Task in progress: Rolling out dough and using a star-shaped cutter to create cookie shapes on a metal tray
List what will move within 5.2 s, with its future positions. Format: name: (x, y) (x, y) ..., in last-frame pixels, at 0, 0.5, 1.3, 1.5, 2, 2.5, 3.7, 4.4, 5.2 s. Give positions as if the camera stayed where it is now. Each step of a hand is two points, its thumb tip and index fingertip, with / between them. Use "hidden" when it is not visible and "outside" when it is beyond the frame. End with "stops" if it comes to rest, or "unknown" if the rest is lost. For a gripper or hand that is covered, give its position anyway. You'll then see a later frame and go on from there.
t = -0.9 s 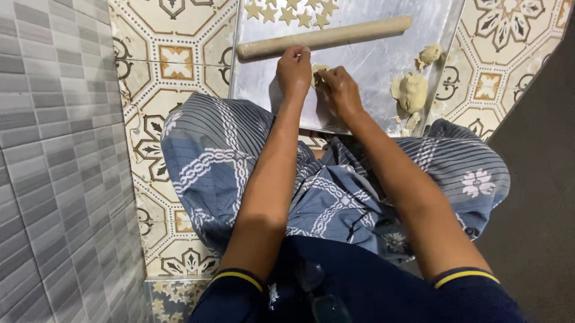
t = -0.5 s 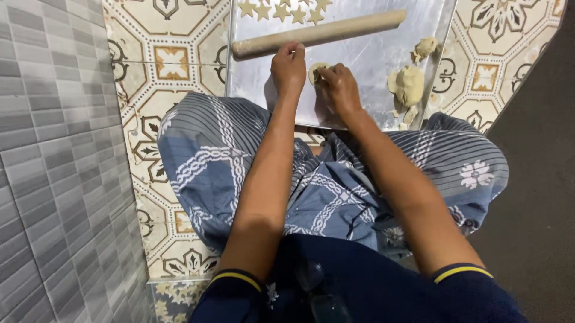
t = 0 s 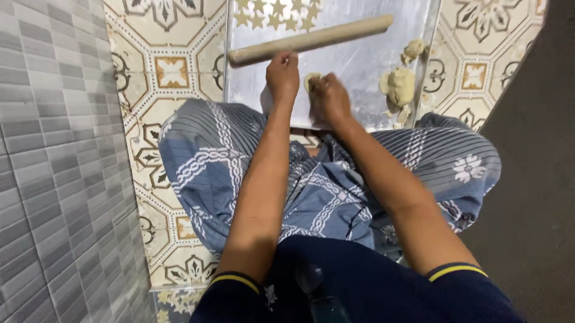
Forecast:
small flattened dough piece: (311, 82) (320, 79) (334, 87) (332, 88) (330, 89) (331, 90) (331, 87) (327, 88) (327, 88)
star-shaped metal cookie cutter: (315, 84) (327, 81) (331, 99) (329, 100) (326, 98) (326, 100) (328, 97) (323, 97) (323, 98)
left hand: (294, 55)/(294, 54) (305, 63)/(304, 69) (330, 89)/(330, 81) (325, 89)/(326, 83) (325, 89)/(325, 81) (327, 88)/(324, 83) (329, 90)/(326, 85) (327, 86)/(320, 83) (325, 85)/(319, 84)
right hand: (316, 89)/(313, 81) (325, 88)/(328, 70) (338, 93)/(339, 88) (339, 97)/(338, 91) (336, 94)/(337, 90) (336, 94)/(339, 85) (338, 93)/(340, 88) (333, 98)/(335, 93) (339, 95)/(338, 94)

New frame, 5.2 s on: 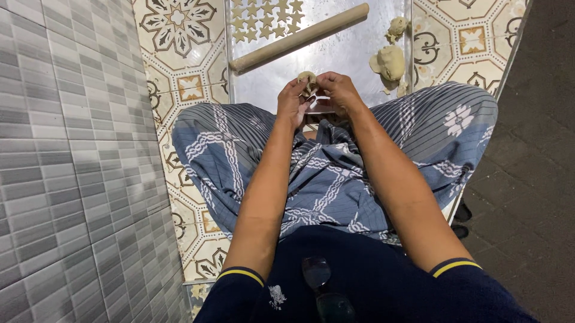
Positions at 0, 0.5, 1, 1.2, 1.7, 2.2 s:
left hand: (306, 76)/(302, 78) (309, 79)/(305, 78) (309, 82)/(304, 77) (309, 86)/(304, 79) (308, 90)/(306, 79) (304, 83)/(300, 76)
right hand: (316, 80)/(317, 80) (311, 84)/(314, 82) (313, 78)/(316, 80) (311, 81)/(313, 82) (314, 82)/(313, 77) (319, 74)/(318, 65)

